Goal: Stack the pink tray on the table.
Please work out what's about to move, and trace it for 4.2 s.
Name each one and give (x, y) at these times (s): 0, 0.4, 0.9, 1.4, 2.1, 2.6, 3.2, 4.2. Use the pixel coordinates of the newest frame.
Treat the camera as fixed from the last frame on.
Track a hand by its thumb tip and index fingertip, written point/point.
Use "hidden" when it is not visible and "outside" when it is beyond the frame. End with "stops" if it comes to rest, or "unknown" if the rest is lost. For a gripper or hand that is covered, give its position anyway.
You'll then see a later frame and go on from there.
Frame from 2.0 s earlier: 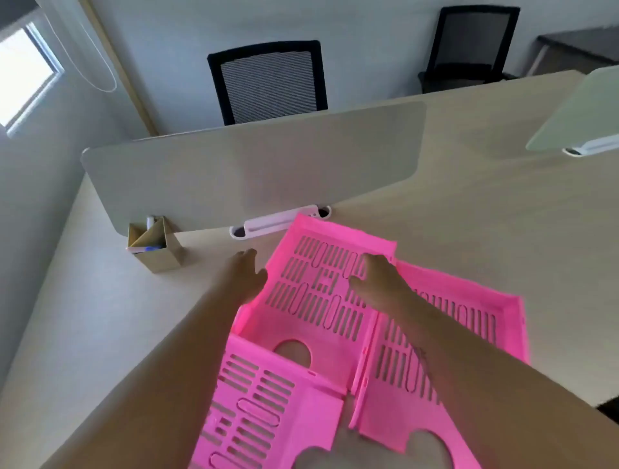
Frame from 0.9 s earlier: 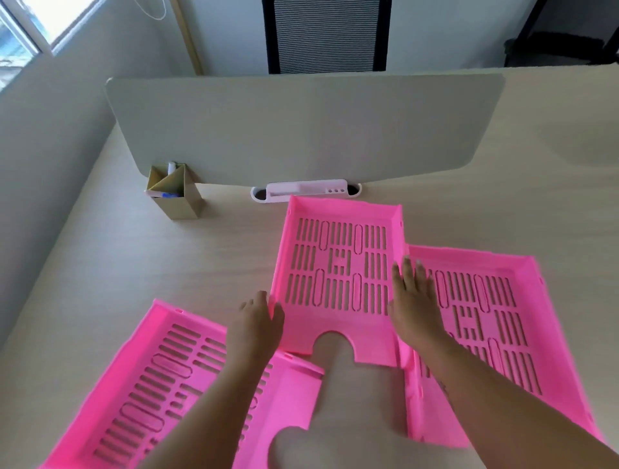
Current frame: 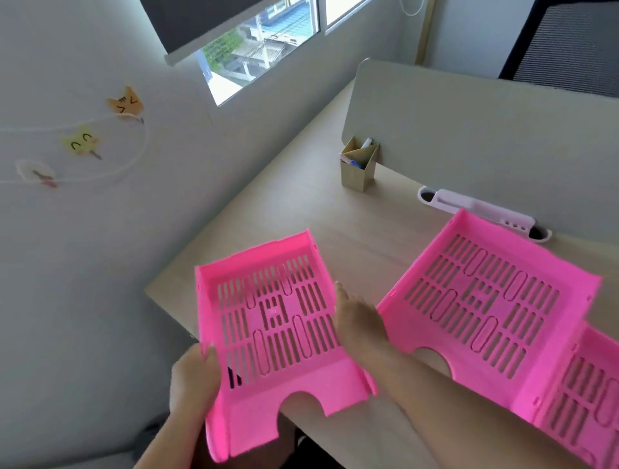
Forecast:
pink plastic letter tray: (277, 327) (326, 246) (483, 287) (506, 288) (423, 262) (423, 278) (431, 282) (431, 282)
pink plastic letter tray: (585, 411) (585, 411) (585, 411) (585, 411) (585, 411) (585, 411) (585, 411) outside
left hand: (209, 348)/(218, 366) (271, 235)/(270, 249) (414, 248)/(408, 261) (438, 247)/(428, 269) (370, 236)/(384, 264) (374, 241)/(389, 274) (524, 259)/(509, 234) (540, 289)/(544, 312)
right hand: (350, 303)/(342, 274) (401, 271)/(413, 251) (578, 361)/(597, 349) (582, 351)/(602, 343) (498, 295)/(496, 295) (511, 313)/(506, 317) outside outside

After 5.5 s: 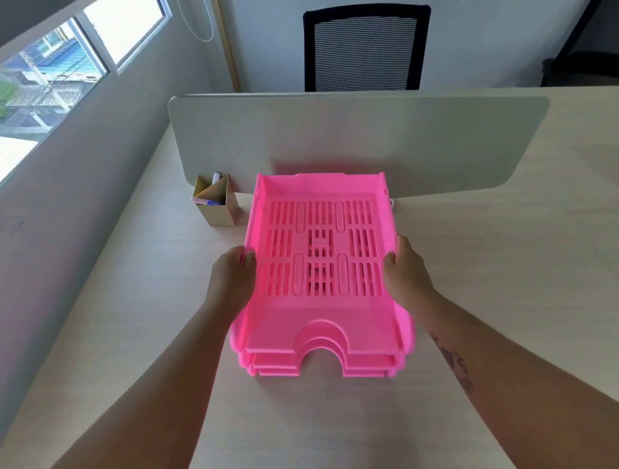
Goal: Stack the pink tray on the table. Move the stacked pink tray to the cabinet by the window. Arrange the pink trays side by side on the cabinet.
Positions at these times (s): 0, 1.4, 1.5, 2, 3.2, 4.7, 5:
pink plastic letter tray: (321, 334) (325, 346) (323, 342) (240, 446) hidden hidden hidden
pink plastic letter tray: (321, 309) (321, 317) (317, 313) (204, 394) hidden hidden hidden
pink plastic letter tray: (320, 256) (312, 247) (302, 240) (117, 330) hidden hidden hidden
left hand: (247, 248)/(248, 270) (243, 318)/(258, 319) (234, 320)/(251, 321) outside unknown
right hand: (392, 251)/(394, 235) (389, 293)/(379, 291) (385, 283)/(373, 283) (274, 320)/(255, 323) unknown

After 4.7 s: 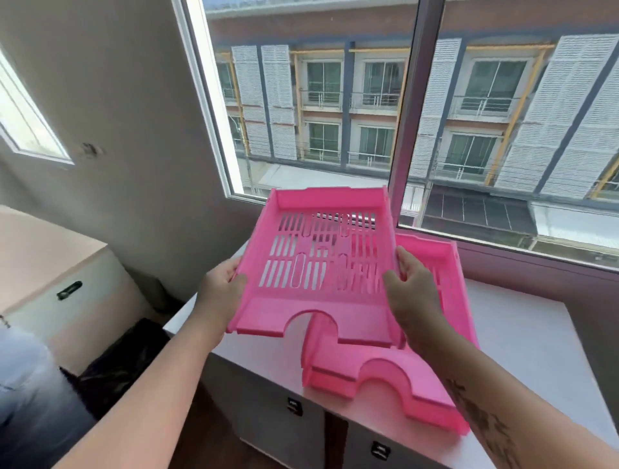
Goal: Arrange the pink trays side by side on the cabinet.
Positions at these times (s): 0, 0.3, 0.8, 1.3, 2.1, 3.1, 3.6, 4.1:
pink plastic letter tray: (406, 334) (406, 334) (406, 334) (406, 334) (375, 296) (537, 365) (510, 367) (498, 359)
pink plastic letter tray: (319, 266) (248, 258) (249, 277) (256, 272) stops
left hand: (242, 275)/(258, 254) (169, 272)/(187, 252) (185, 286)/(195, 274) (287, 256)/(286, 248) (315, 268)/(320, 277) (464, 311)/(457, 306) (454, 316)/(441, 299) (424, 332)/(423, 308)
right hand: (382, 273)/(392, 245) (296, 269)/(298, 243) (289, 291)/(298, 265) (363, 246)/(362, 240) (442, 312)/(435, 295) outside outside (525, 369)/(524, 341)

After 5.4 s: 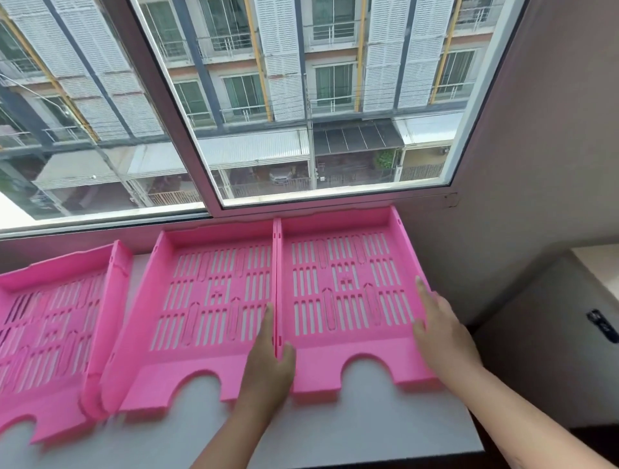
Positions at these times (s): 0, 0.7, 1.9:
pink plastic letter tray: (215, 302) (201, 312) (183, 314)
left hand: (293, 344)/(271, 300) (200, 336)/(186, 309) (113, 364)/(103, 336)
right hand: (421, 320)/(420, 279) (308, 316)/(319, 277) (263, 347)/(270, 311)

